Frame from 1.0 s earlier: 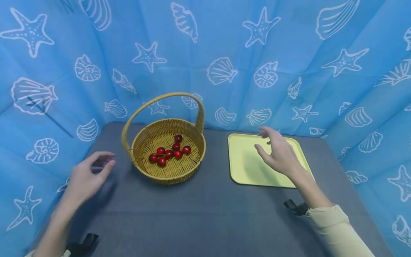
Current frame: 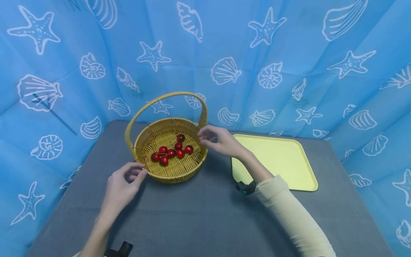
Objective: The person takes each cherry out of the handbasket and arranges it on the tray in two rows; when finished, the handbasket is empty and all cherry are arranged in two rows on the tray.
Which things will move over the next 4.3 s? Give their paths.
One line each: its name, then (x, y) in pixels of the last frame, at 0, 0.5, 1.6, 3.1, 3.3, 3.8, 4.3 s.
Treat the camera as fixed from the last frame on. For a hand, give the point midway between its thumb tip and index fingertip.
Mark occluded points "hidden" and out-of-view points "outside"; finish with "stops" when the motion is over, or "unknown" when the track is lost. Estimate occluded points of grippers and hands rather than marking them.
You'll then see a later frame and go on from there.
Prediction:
dark red cherry: (181, 138) (181, 138) (181, 138) (174, 137) (176, 135) (200, 135) (233, 134)
right hand: (203, 140) (187, 135) (180, 129) (177, 136) (179, 136) (204, 137) (236, 136)

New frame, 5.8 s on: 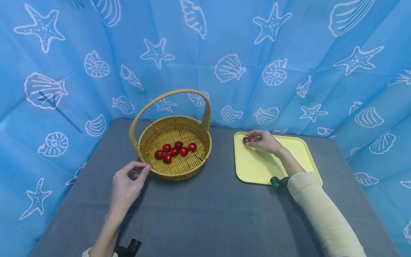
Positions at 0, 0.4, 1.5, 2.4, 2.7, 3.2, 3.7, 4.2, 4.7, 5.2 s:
right hand: (250, 140) (251, 136) (210, 139) (174, 135) (168, 135) (168, 136) (170, 139) (169, 143) (169, 148) (171, 148)

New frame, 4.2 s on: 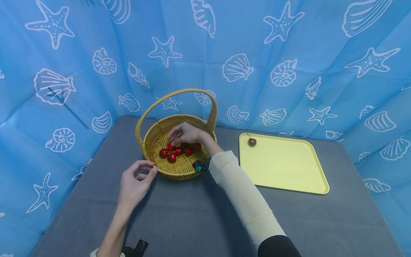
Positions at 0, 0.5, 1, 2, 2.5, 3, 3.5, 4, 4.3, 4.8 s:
bright red cherry: (171, 147) (172, 148) (174, 147) (183, 133) (200, 133) (226, 135) (251, 137) (264, 139) (268, 141) (269, 143)
right hand: (174, 142) (174, 147) (176, 147) (186, 134) (203, 134) (230, 137) (255, 139) (267, 140) (272, 142) (272, 144)

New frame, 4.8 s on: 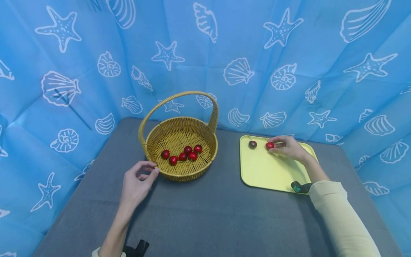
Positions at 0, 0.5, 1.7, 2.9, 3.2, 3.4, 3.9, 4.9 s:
dark red cherry: (188, 150) (188, 150) (188, 150) (188, 150) (188, 150) (188, 150) (187, 146) (190, 139)
right hand: (273, 146) (274, 143) (225, 140) (182, 136) (182, 138) (184, 141) (189, 148) (192, 140)

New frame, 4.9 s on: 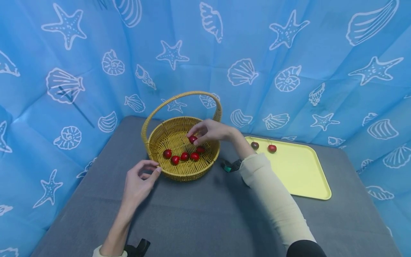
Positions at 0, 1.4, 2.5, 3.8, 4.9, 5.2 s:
dark red cherry: (193, 139) (266, 137) (289, 148) stops
right hand: (195, 140) (268, 138) (290, 149) (278, 143) (225, 141) (211, 140)

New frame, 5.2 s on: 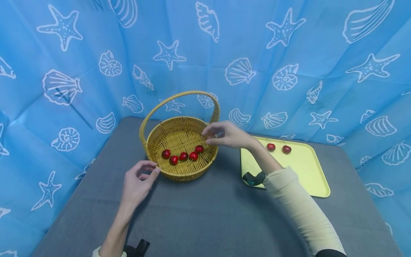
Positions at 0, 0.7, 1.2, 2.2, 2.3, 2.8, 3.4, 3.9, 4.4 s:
red cherry: (166, 153) (166, 153) (166, 153) (166, 153) (166, 154) (166, 155) (170, 146) (182, 136) (203, 132)
right hand: (209, 140) (179, 138) (173, 138) (169, 153) (168, 153) (168, 156) (172, 148) (184, 137) (206, 134)

